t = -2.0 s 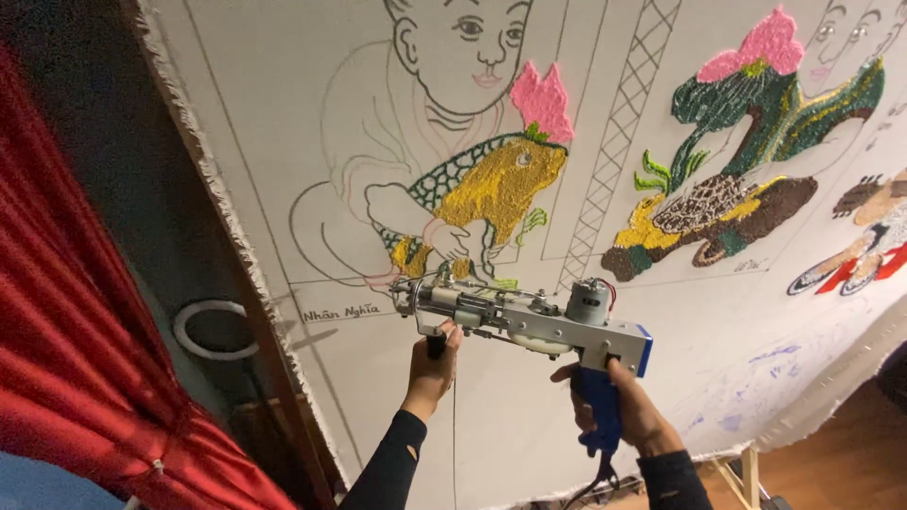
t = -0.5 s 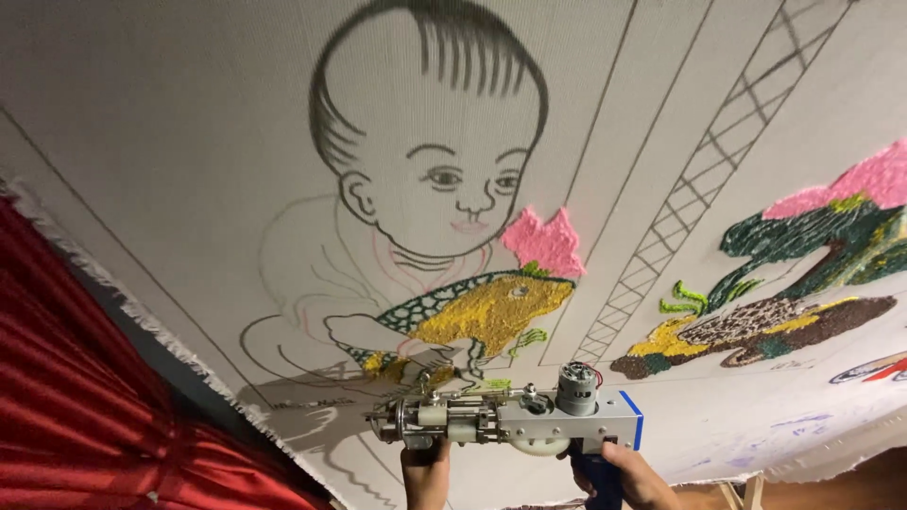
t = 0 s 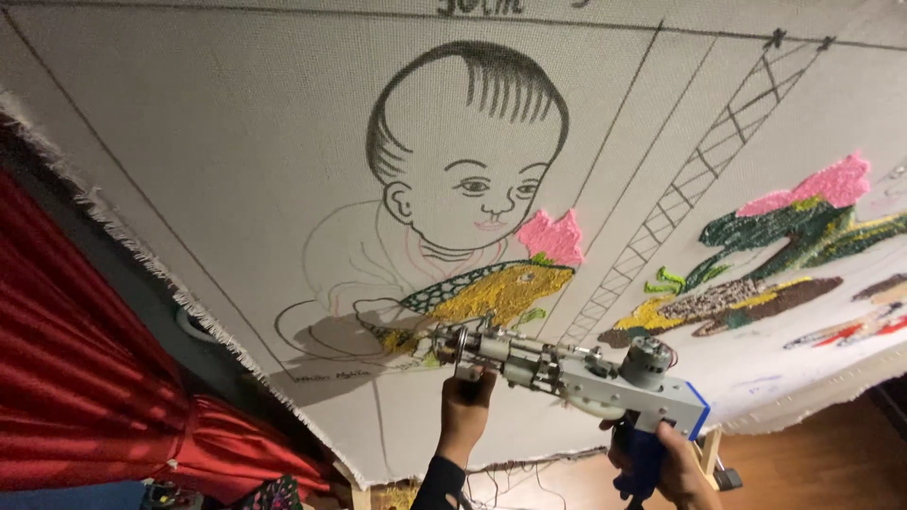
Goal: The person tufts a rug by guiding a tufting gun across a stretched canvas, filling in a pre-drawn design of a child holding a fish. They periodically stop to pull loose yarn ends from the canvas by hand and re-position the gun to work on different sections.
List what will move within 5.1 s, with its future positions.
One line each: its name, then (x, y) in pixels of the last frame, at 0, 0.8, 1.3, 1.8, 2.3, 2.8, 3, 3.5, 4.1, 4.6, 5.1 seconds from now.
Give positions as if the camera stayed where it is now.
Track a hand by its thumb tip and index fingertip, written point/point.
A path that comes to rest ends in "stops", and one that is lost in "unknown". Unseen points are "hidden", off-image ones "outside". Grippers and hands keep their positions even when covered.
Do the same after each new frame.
silver and blue tufting gun: (584, 382) (628, 413) (642, 425) (638, 419) (642, 422) (636, 411) (626, 396) (595, 383) (591, 385) stops
left hand: (493, 373)/(490, 378) (531, 376)/(517, 390) (539, 367)/(523, 380) (538, 358)/(517, 377) (539, 364)/(519, 383) (534, 358)/(515, 379) (527, 340)/(507, 358) (504, 328)/(479, 335) (494, 323)/(470, 334) (489, 320)/(462, 323) (483, 319)/(464, 317)
right hand: (665, 427)/(614, 423) (652, 498)/(628, 475) outside/(613, 490) outside/(610, 480) outside/(616, 489) outside/(612, 479) (620, 493)/(597, 464) (578, 479)/(556, 452) (571, 481)/(553, 461) (568, 481)/(550, 459) (567, 478)/(547, 456)

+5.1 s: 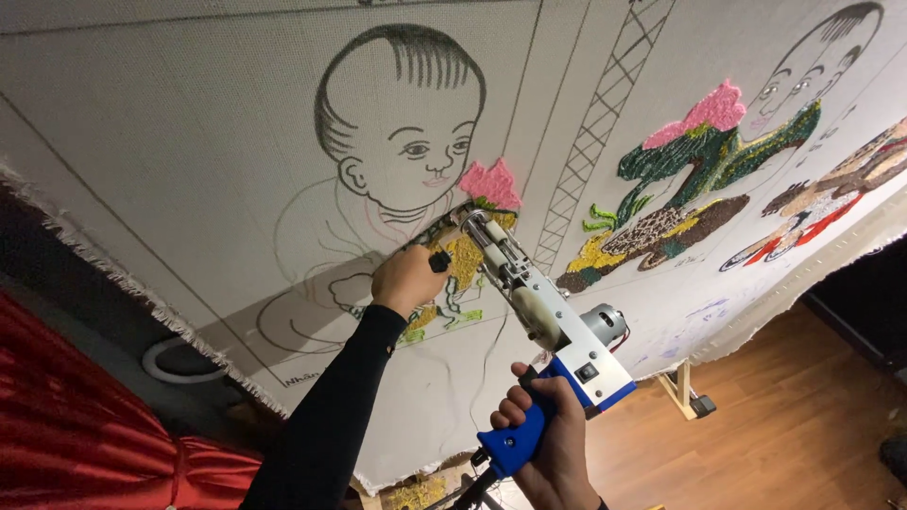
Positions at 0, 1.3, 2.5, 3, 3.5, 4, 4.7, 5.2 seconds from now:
silver and blue tufting gun: (546, 312) (545, 310) (560, 321) (629, 341) (666, 335) (679, 319) (658, 319) (616, 330)
left hand: (448, 271)/(431, 274) (436, 267)/(427, 257) (458, 276)/(442, 271) (527, 302)/(512, 305) (574, 300)/(577, 308) (486, 235)/(506, 237) (502, 309)/(493, 286) (530, 306)/(529, 297)
right hand: (535, 382)/(517, 370) (543, 377)/(528, 373) (576, 388)/(548, 368) (639, 426)/(603, 399) (682, 425)/(645, 403) (702, 412)/(662, 382) (682, 407)/(642, 377) (650, 422)/(613, 390)

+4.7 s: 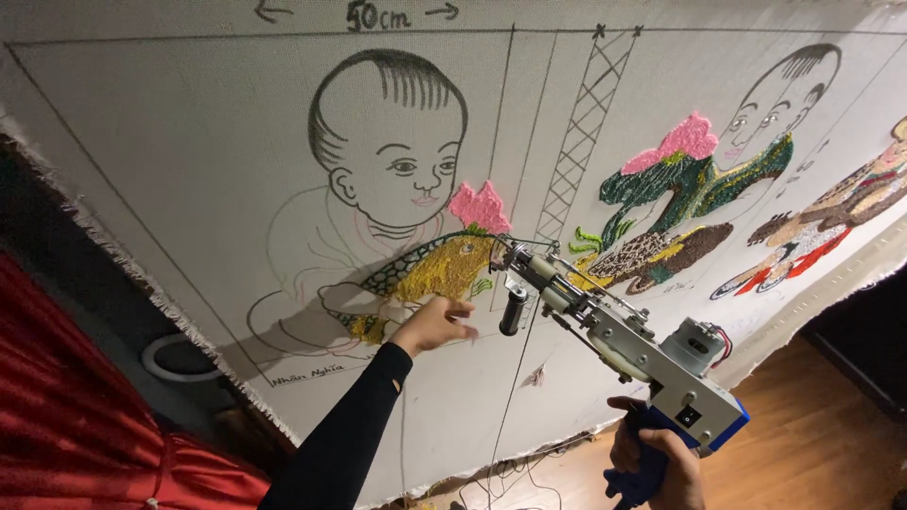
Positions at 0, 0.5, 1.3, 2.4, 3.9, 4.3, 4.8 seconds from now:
silver and blue tufting gun: (626, 343) (585, 353) (577, 356) (556, 363) (534, 375) (525, 365) (522, 362)
left hand: (478, 331)/(472, 308) (505, 328)/(505, 319) (491, 333)/(489, 333) (470, 338)/(472, 345) (454, 351)/(458, 363) (452, 349)/(452, 350) (448, 344)/(442, 352)
right hand: (648, 432)/(612, 402) (612, 445)/(580, 413) (602, 443)/(572, 413) (578, 441)/(560, 422) (547, 444)/(544, 439) (531, 434)/(522, 426) (525, 431)/(516, 424)

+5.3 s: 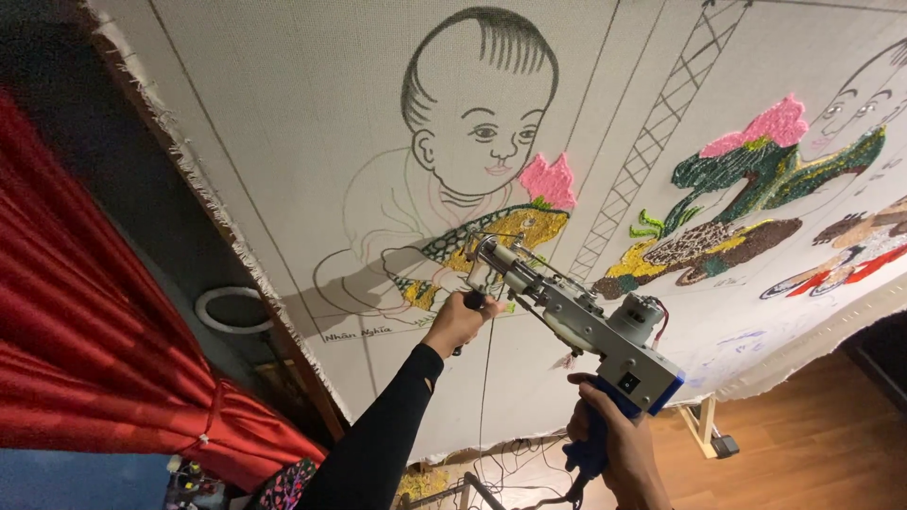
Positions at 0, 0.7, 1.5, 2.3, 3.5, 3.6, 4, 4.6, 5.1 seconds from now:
silver and blue tufting gun: (582, 323) (581, 324) (545, 311) (541, 308) (551, 310) (553, 308) (555, 312) (579, 320) (627, 336)
left hand: (504, 305)/(489, 315) (498, 312)/(495, 318) (470, 280)/(453, 295) (462, 278)/(441, 286) (467, 273)/(445, 276) (469, 275)/(444, 276) (473, 276)/(449, 287) (495, 286)/(472, 297) (542, 299)/(547, 300)
right hand: (585, 387)/(572, 380) (587, 387)/(572, 381) (532, 369)/(525, 363) (524, 369)/(520, 376) (534, 369)/(527, 374) (537, 367)/(530, 374) (541, 373)/(533, 376) (577, 387)/(561, 379) (634, 413)/(612, 394)

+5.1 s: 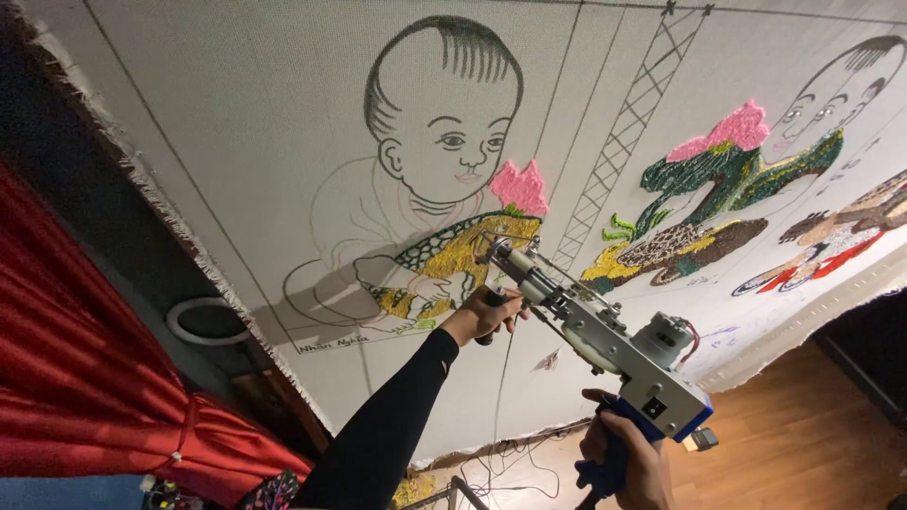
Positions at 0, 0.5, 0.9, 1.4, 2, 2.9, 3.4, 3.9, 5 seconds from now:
silver and blue tufting gun: (602, 337) (610, 333) (609, 334) (604, 339) (577, 341) (556, 335) (559, 334) (548, 327) (505, 315)
left hand: (520, 303)/(525, 303) (458, 258)/(462, 262) (445, 234)/(435, 238) (443, 266)/(438, 271) (441, 249)/(433, 251) (492, 318)/(486, 315) (489, 322)/(485, 325) (486, 320)/(479, 318) (443, 290)/(446, 292)
right hand: (608, 414)/(588, 396) (614, 412)/(593, 390) (613, 413)/(593, 391) (609, 415)/(588, 396) (587, 419)/(569, 400) (567, 406)/(552, 390) (565, 404)/(551, 389) (558, 399)/(545, 384) (505, 387)/(504, 378)

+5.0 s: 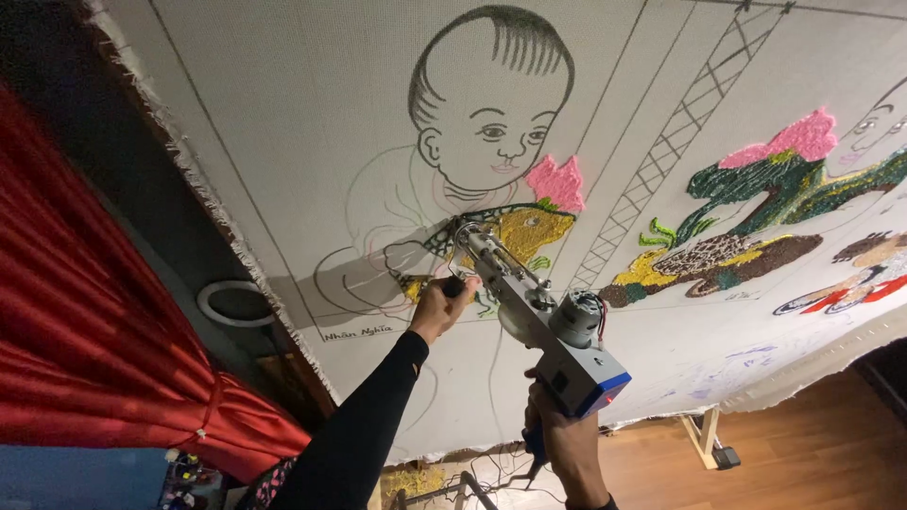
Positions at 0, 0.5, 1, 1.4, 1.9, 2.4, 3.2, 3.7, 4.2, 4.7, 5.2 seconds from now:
silver and blue tufting gun: (536, 315) (538, 315) (542, 313) (548, 313) (590, 340) (628, 344) (601, 341) (593, 341) (587, 337) (582, 333) (557, 323)
left hand: (473, 284)/(475, 286) (465, 280)/(448, 292) (465, 277)/(447, 287) (470, 277)/(453, 287) (509, 309)/(500, 310) (542, 308)/(545, 308) (519, 311)/(521, 319) (514, 314)/(518, 314) (510, 311)/(513, 313) (508, 311)/(509, 315) (500, 301)/(497, 312)
right hand: (532, 387)/(531, 378) (527, 386)/(518, 384) (527, 382)/(517, 382) (531, 381)/(522, 379) (592, 417)/(574, 399) (633, 427)/(606, 404) (605, 421)/(588, 402) (599, 422)/(583, 403) (594, 417)/(576, 398) (588, 410)/(571, 393) (558, 395)/(549, 382)

